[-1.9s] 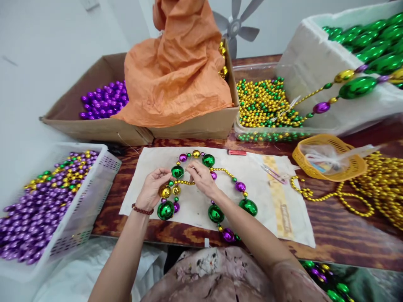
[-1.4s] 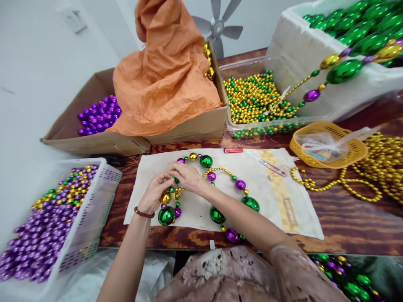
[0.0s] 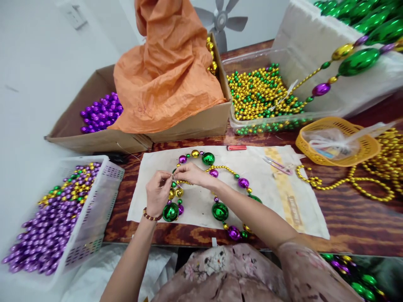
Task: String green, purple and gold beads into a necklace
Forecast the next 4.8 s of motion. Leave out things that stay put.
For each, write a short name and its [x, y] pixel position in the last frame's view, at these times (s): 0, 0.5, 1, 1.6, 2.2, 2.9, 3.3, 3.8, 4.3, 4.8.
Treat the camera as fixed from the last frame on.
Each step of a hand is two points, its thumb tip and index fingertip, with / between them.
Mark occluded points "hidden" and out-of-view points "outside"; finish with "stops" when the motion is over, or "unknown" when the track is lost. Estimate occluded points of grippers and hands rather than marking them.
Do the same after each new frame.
green, purple and gold bead necklace: [213, 174] [215, 189] [214, 192] [213, 199] [214, 191] [215, 196] [214, 196] [213, 196] [213, 194] [214, 190]
left hand: [172, 178]/[172, 179] [173, 177]/[171, 179] [166, 178]/[162, 181] [176, 176]/[170, 179] [177, 178]/[175, 177] [173, 180]/[168, 181] [172, 180]/[166, 182] [169, 178]/[165, 181] [168, 177]/[165, 180] [164, 178]/[162, 182]
right hand: [173, 177]/[173, 181] [191, 168]/[184, 164] [188, 177]/[190, 182] [185, 171]/[190, 175] [175, 166]/[175, 170] [179, 180]/[178, 183] [175, 177]/[170, 181] [177, 174]/[175, 176] [185, 169]/[185, 170] [176, 174]/[176, 178]

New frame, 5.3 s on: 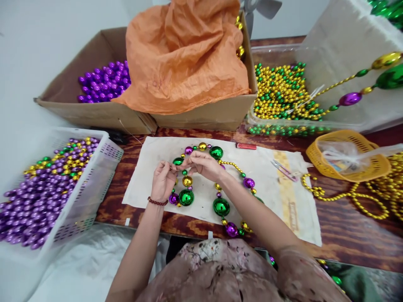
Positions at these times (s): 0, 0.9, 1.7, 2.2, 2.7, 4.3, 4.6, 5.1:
pink thread snips: [284, 170] [284, 170] [289, 158] [190, 154] [186, 154] [280, 167] [283, 171] [290, 178]
left hand: [172, 162]/[168, 168] [185, 157]/[181, 158] [177, 146]/[171, 150] [177, 143]/[171, 147] [178, 142]/[172, 147] unknown
right hand: [189, 159]/[192, 162] [205, 151]/[204, 153] [286, 163]/[283, 162] [194, 155]/[190, 153] [188, 156]/[185, 157] [280, 171]/[280, 170] [249, 153]/[249, 156] [244, 147]/[241, 143]

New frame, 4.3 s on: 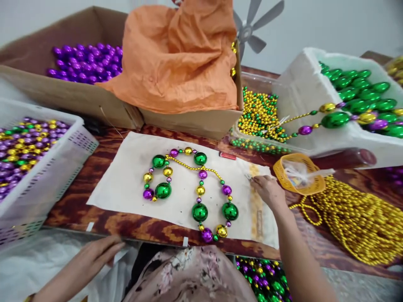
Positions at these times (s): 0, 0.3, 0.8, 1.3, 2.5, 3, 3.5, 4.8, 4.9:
green, purple and gold bead necklace: [201, 190] [201, 190] [201, 190] [201, 188] [195, 170] stops
pink thread snips: [252, 178] [254, 181] [258, 187] stops
red lighter: [228, 156] [228, 156] [222, 154] [221, 153] [167, 132] [166, 131] hidden hidden hidden
right hand: [252, 181]/[252, 180] [230, 162]/[229, 165] [225, 156]/[223, 153] [225, 156]/[222, 152] [166, 132]/[168, 135] [169, 130]/[165, 131] [162, 124]/[162, 132] [154, 122]/[144, 120] [154, 121]/[144, 119]

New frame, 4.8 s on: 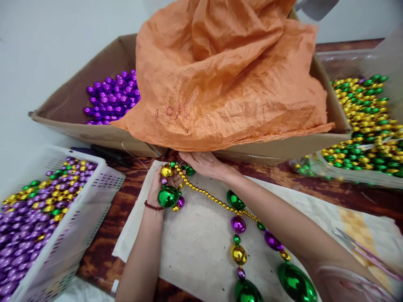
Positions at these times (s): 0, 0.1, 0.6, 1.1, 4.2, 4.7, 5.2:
green, purple and gold bead necklace: [237, 225] [237, 225] [237, 225] [237, 224] hidden hidden outside
left hand: [163, 163]/[173, 166] [163, 163]/[173, 166] [163, 163]/[173, 167] [162, 164]/[173, 167] outside unknown
right hand: [180, 154]/[168, 152] [179, 154]/[168, 151] [180, 153]/[169, 150] [180, 156]/[174, 158] unknown

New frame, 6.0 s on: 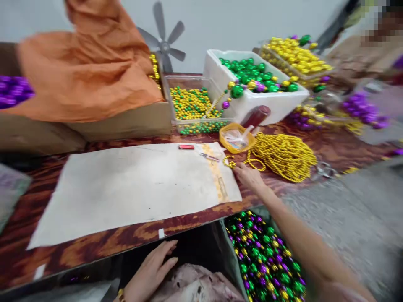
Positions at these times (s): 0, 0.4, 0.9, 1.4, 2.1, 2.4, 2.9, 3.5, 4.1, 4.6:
strand of small gold beads: [234, 164] [229, 164] [221, 163] [208, 162] [218, 171] [220, 170] [222, 171] [216, 172] stops
thin white thread: hidden hidden [60, 159] [80, 171] [181, 172] [187, 174] [187, 179] [185, 171] [183, 174] [182, 174]
left hand: [175, 258]/[179, 243] [112, 194]/[119, 190] [60, 162]/[70, 161] [96, 179]/[104, 185] [185, 174]/[188, 177] [189, 176]/[192, 180] [189, 179]/[189, 186] [186, 175]/[187, 174] [182, 175]/[183, 181] [181, 175]/[180, 178]

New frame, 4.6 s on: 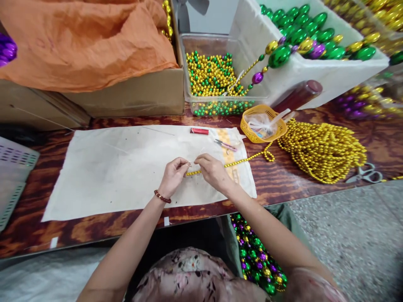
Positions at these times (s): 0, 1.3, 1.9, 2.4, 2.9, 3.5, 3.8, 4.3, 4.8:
strand of small gold beads: [230, 164] [210, 172] [210, 171] [209, 171] [232, 162] [226, 164] [226, 164] [222, 165] [233, 162]
thin white thread: [191, 164] [200, 164] [200, 164] [196, 162] [194, 162] [190, 161] [187, 161] [188, 159] [197, 158]
right hand: [202, 166]/[192, 165] [220, 158]/[218, 160] [210, 158]/[211, 163] [208, 156]/[203, 150] [201, 165]/[195, 165] [195, 167]/[189, 163] [193, 163]/[188, 165] [188, 158]/[188, 160] [204, 145]/[205, 150]

